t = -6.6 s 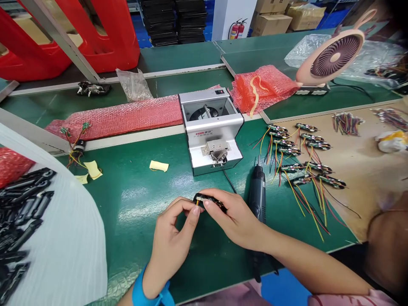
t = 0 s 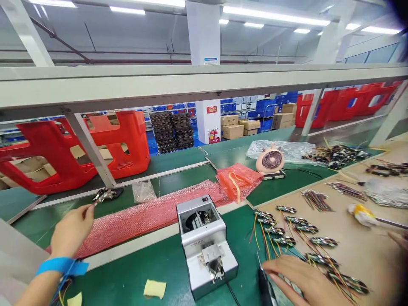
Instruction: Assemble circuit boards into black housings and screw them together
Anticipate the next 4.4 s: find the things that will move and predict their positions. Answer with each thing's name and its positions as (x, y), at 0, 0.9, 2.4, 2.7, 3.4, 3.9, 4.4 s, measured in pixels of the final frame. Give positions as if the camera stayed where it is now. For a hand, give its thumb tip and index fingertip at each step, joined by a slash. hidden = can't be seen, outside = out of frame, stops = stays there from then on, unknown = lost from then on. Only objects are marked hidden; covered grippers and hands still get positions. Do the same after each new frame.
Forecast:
green circuit board with red and yellow wires: (99, 198) outside outside outside outside outside outside
left hand: (96, 213)/(93, 213) outside outside outside outside outside outside
right hand: (277, 285)/(264, 273) outside outside outside outside outside outside

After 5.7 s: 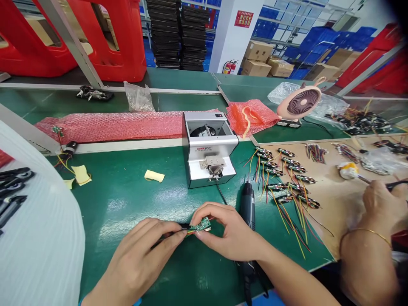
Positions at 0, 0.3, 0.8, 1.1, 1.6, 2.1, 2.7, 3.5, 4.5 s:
green circuit board with red and yellow wires: (202, 225) (201, 229) (201, 228) (201, 231) (204, 232) (208, 226) (209, 228) (209, 224) (196, 241)
left hand: (171, 238)/(187, 235) (174, 238)/(185, 234) (177, 238)/(184, 236) (177, 235)/(184, 234) (180, 237)/(185, 238) (178, 245)/(189, 240) (185, 237)/(190, 236) (180, 244)/(193, 235) (185, 245)/(191, 242)
right hand: (200, 235)/(194, 229) (199, 235)/(191, 231) (199, 235)/(192, 231) (198, 238)/(191, 234) (203, 241)/(194, 238) (205, 234)/(202, 230) (206, 237)/(203, 233) (201, 231)/(199, 231) (203, 245)/(195, 242)

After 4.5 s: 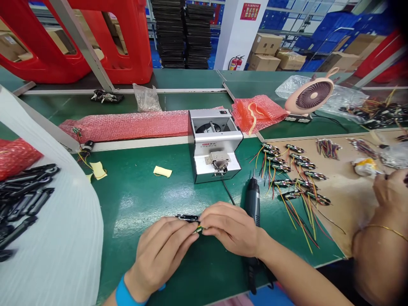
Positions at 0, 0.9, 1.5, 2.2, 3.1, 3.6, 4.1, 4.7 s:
green circuit board with red and yellow wires: (201, 228) (209, 233) (184, 219) (187, 234) (185, 226) (186, 226) stops
left hand: (191, 232)/(196, 229) (183, 233)/(193, 234) (175, 227)/(168, 234) (184, 234)/(181, 240) (175, 239)/(176, 246) (183, 235)/(184, 244) (186, 234)/(190, 238) (185, 235)/(190, 235)
right hand: (208, 231)/(200, 228) (202, 245)/(203, 223) (195, 232)/(185, 198) (191, 242)/(185, 234) (190, 229)/(187, 224) (192, 229)/(189, 225) (192, 226)/(189, 222) (191, 225)/(190, 222)

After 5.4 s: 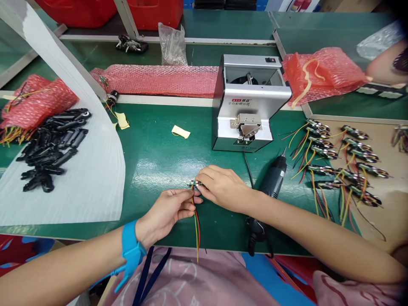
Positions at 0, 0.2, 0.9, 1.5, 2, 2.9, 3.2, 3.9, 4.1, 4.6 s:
green circuit board with red and yellow wires: (197, 184) (197, 184) (197, 186) (195, 185) (195, 187) (196, 187) (196, 186) (205, 186) stops
left hand: (195, 192)/(201, 196) (195, 191)/(202, 195) (197, 192)/(202, 194) (193, 192)/(195, 182) (196, 190)/(199, 183) (192, 190)/(199, 183) (195, 189)/(198, 185) stops
right hand: (199, 185)/(199, 183) (200, 186)/(201, 184) (203, 187)/(201, 187) (203, 188)/(202, 188) (206, 189)/(203, 188) (207, 189)/(203, 188) (205, 189)/(202, 188) (206, 192)/(204, 179) (209, 191)/(208, 183) (209, 189)/(211, 187)

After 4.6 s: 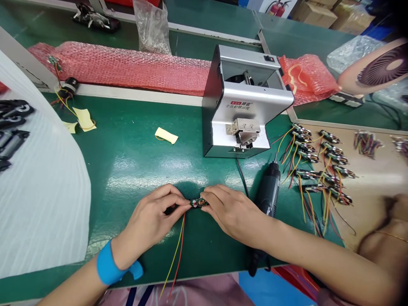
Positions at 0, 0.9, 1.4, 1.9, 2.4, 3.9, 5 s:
black plastic housing: (200, 202) (200, 204) (202, 202) (195, 202) (199, 201) (218, 188) (222, 188)
green circuit board with red and yellow wires: (199, 202) (198, 204) (200, 202) (193, 202) (199, 201) (216, 188) (219, 186)
left hand: (187, 205)/(190, 206) (187, 205)/(189, 207) (188, 204)/(189, 206) (190, 210)/(192, 198) (194, 200)/(194, 213) (207, 193)/(199, 199) (212, 190)/(204, 202)
right hand: (204, 207)/(205, 203) (206, 206)/(204, 203) (202, 213)/(199, 195) (204, 208)/(196, 198) (202, 209)/(195, 198) (210, 188)/(203, 182) (213, 187)/(207, 187)

